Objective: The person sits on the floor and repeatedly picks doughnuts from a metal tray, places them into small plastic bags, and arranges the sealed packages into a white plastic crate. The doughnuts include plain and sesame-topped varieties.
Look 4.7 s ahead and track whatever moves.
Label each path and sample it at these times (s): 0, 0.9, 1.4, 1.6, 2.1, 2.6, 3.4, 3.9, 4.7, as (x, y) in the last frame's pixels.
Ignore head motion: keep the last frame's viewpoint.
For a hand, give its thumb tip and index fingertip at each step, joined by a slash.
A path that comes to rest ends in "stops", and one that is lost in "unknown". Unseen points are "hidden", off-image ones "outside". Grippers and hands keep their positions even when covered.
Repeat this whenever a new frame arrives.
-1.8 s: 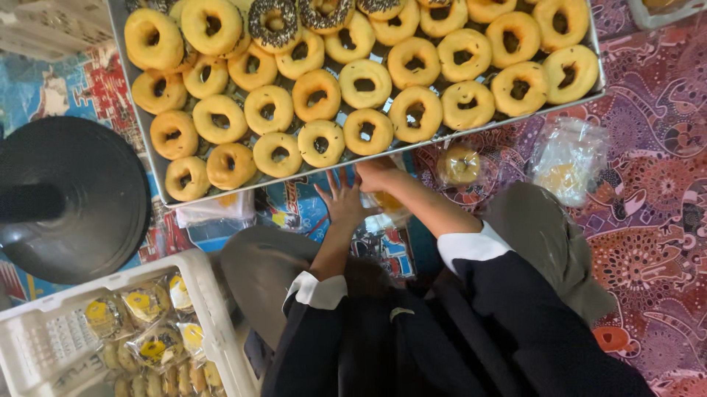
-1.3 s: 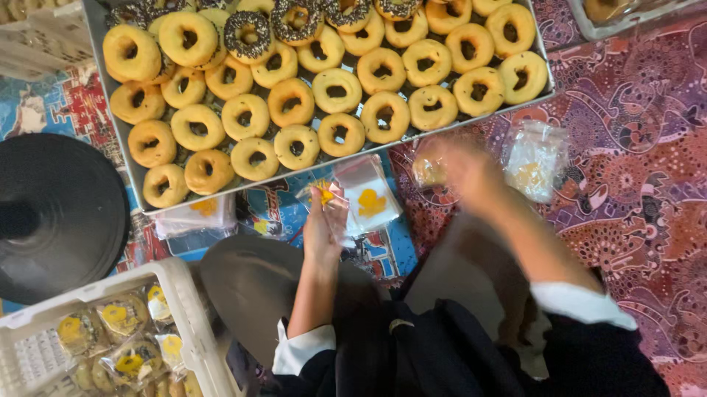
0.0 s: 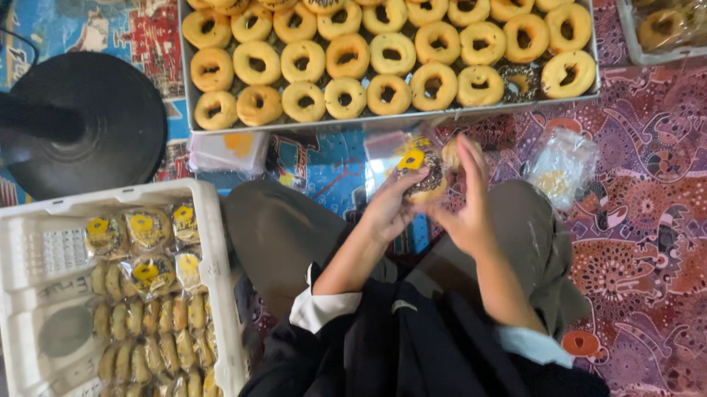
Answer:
bagged doughnut with yellow label: (454, 153) (454, 153) (454, 153) (454, 153) (454, 153) (454, 153) (454, 153) (459, 148) (84, 307)
sprinkle-topped doughnut: (422, 176) (433, 243) (380, 255) (284, 182) (373, 189) (461, 186) (208, 297) (200, 309) (200, 309)
clear bag with yellow label: (415, 165) (434, 244) (376, 261) (281, 184) (373, 187) (460, 180) hidden hidden hidden
left hand: (421, 176)/(419, 164) (417, 231)/(429, 228) (350, 215)/(364, 213) (277, 214)/(276, 217) (357, 208)/(352, 199) (441, 191)/(421, 151) (207, 303)/(194, 310) (248, 303)/(219, 290) (69, 315)/(60, 307)
right hand: (417, 200)/(466, 136) (493, 213)/(495, 189) (400, 209)/(384, 214) (321, 195)/(320, 195) (391, 193)/(392, 188) (478, 190)/(462, 176) (458, 175)/(456, 171) (451, 154)/(471, 147) (332, 287)/(321, 269)

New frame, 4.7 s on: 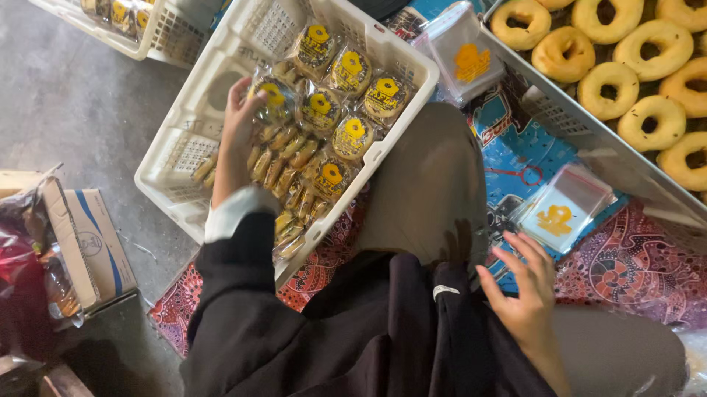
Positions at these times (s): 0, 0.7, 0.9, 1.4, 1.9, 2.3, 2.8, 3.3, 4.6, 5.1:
bagged doughnut with yellow label: (272, 100) (298, 88) stops
sprinkle-topped doughnut: outside outside outside outside outside outside outside outside (612, 280) (560, 356)
clear bag with yellow label: hidden hidden hidden hidden (567, 211) (565, 209) (597, 202) (566, 158) (620, 275) (571, 360)
left hand: (263, 97)/(257, 85) (309, 116)/(303, 124) (318, 105)/(320, 120) (334, 103)/(325, 108) (559, 191)/(557, 163) (538, 218)/(572, 174) (570, 177)/(544, 150) (555, 136)/(583, 146) (625, 255)/(637, 258) (587, 337)/(580, 338)
right hand: (482, 266)/(498, 248) (510, 281)/(520, 270) (511, 280)/(521, 272) (515, 286)/(524, 277) (560, 217)/(602, 209) (579, 194)/(589, 176) (576, 208)/(598, 182) (704, 186)/outside (672, 276)/(683, 269) (633, 330)/(659, 301)

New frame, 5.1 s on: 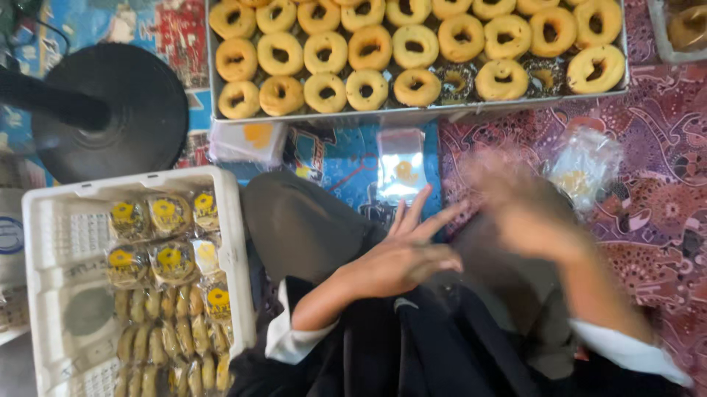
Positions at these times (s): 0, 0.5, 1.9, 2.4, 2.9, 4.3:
sprinkle-topped doughnut: (442, 289) (337, 194) (464, 126) (465, 134) stops
clear bag with yellow label: (442, 289) (339, 194) (466, 131) hidden hidden hidden
clear bag with yellow label: hidden hidden (402, 149) (402, 155) (342, 143) (445, 211)
left hand: (438, 263)/(437, 266) (313, 208)/(317, 207) (389, 172)/(381, 150) (392, 167)/(374, 122) (326, 137)/(350, 129) (438, 216)/(439, 222)
right hand: (481, 217)/(472, 186) (365, 191)/(362, 187) (478, 130)/(493, 120) (390, 143)/(391, 139) (409, 104)/(412, 83) (463, 220)/(454, 200)

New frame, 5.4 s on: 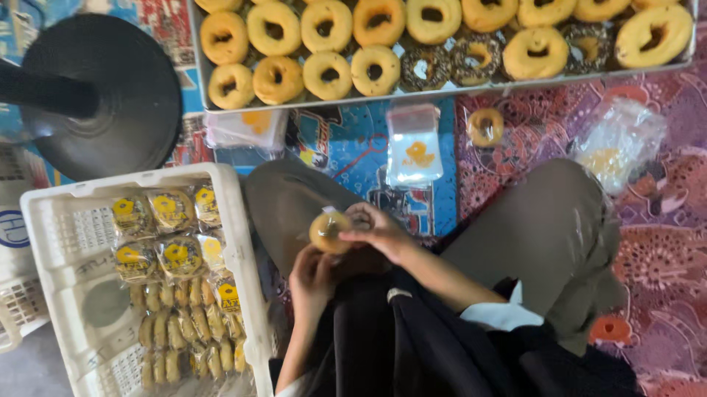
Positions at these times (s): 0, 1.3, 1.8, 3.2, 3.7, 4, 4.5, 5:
sprinkle-topped doughnut: (330, 232) (481, 135) (481, 135) (481, 135) (481, 135) (481, 135) hidden hidden
sprinkle-topped doughnut: (536, 54) (536, 54) (530, 59) (451, 277) (423, 266) (322, 226) (490, 125) (477, 136)
clear bag with yellow label: (415, 149) (366, 145) (382, 155) (456, 280) (424, 270) (324, 226) (495, 122) hidden
left hand: (332, 261)/(328, 249) (350, 140)/(374, 135) (359, 148)/(379, 140) (443, 255)/(449, 254) (407, 215)/(421, 212) (312, 246)/(307, 243) (475, 137)/(471, 129) (396, 167)/(385, 123)
right hand: (349, 241)/(348, 222) (531, 75)/(532, 61) (539, 71)/(538, 63) (526, 196)/(533, 194) (441, 236)/(421, 232) (345, 225)/(344, 221) (495, 124)/(505, 115) (399, 135)/(390, 118)

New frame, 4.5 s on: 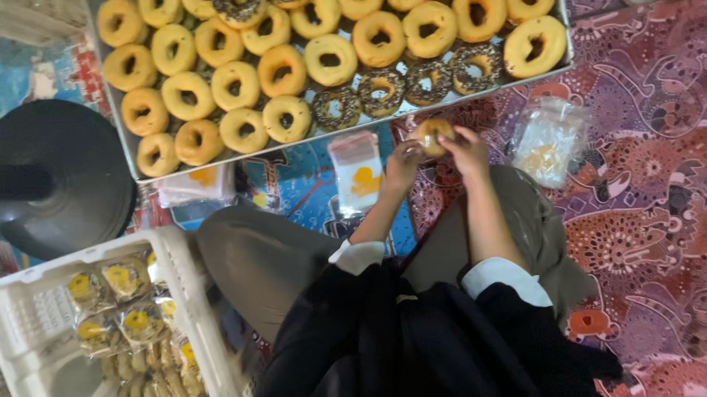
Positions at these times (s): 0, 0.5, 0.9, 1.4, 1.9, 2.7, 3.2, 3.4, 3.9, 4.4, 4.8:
sprinkle-topped doughnut: (433, 136) (424, 147) (424, 147) (424, 147) (424, 147) (424, 147) (424, 147) (424, 147) (424, 147) (403, 204) (384, 255)
sprinkle-topped doughnut: (535, 46) (535, 46) (535, 46) (530, 57) (407, 230) (355, 229) (378, 297) (388, 358) (266, 248) (419, 153) (382, 248)
clear bag with yellow label: (359, 176) (350, 173) (348, 195) (317, 195) (350, 156) (358, 224) (385, 287) (395, 348) (269, 245) (419, 153) hidden
left hand: (420, 150)/(416, 141) (349, 188)/(331, 145) (325, 176)/(283, 165) (293, 186)/(313, 177) (322, 145)/(352, 136) (359, 227)/(360, 205) (381, 291)/(378, 286) (368, 318)/(378, 318) (260, 279)/(254, 279) (401, 170)/(395, 155) (370, 279)/(345, 211)
right hand: (436, 135)/(446, 125) (345, 156)/(334, 141) (354, 194)/(348, 191) (509, 55)/(541, 56) (431, 233)/(398, 204) (378, 234)/(377, 217) (427, 221)/(429, 210) (439, 261)/(435, 246) (305, 254)/(303, 246) (420, 155)/(427, 145) (396, 231)/(381, 228)

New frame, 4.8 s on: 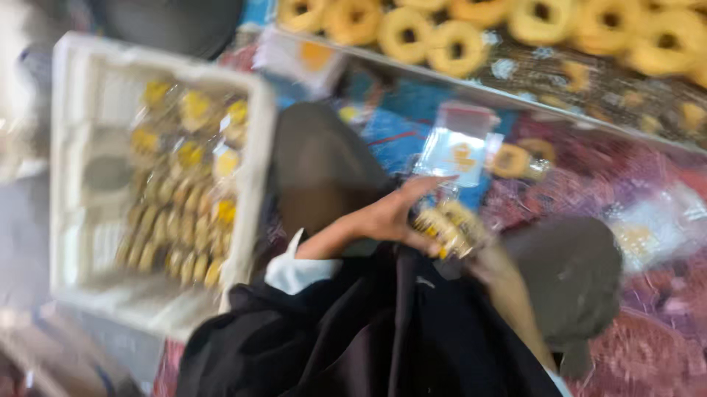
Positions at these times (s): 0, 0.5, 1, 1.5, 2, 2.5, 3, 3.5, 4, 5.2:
sprinkle-topped doughnut: (538, 152) (538, 152) (529, 156) (555, 144) (495, 168) (558, 193) (470, 206) (453, 272) (244, 209) (148, 201)
sprinkle-topped doughnut: (509, 161) (509, 161) (509, 161) (509, 161) (484, 171) (451, 183) (436, 196) (415, 199) (222, 217) hidden
sprinkle-topped doughnut: (440, 234) (151, 236) (177, 222) hidden hidden hidden hidden hidden hidden hidden
sprinkle-topped doughnut: (453, 226) (145, 233) (173, 219) (180, 217) (187, 214) stops
left hand: (436, 247)/(451, 173) (148, 233)/(148, 223) (179, 214)/(157, 215) (184, 235)/(148, 221) (404, 225)/(409, 213) (442, 179)/(447, 162) (384, 158)/(391, 147) (405, 197)/(420, 191) (234, 237)/(240, 197) (436, 155)/(444, 116)
right hand: (469, 218)/(451, 207) (443, 221)/(425, 213) (503, 158)/(526, 171) (554, 136)/(556, 129) (497, 164)/(508, 165) (562, 193)/(562, 190) (481, 209)/(478, 191) (462, 290)/(454, 276) (432, 242)/(423, 231) (465, 129)/(480, 108)

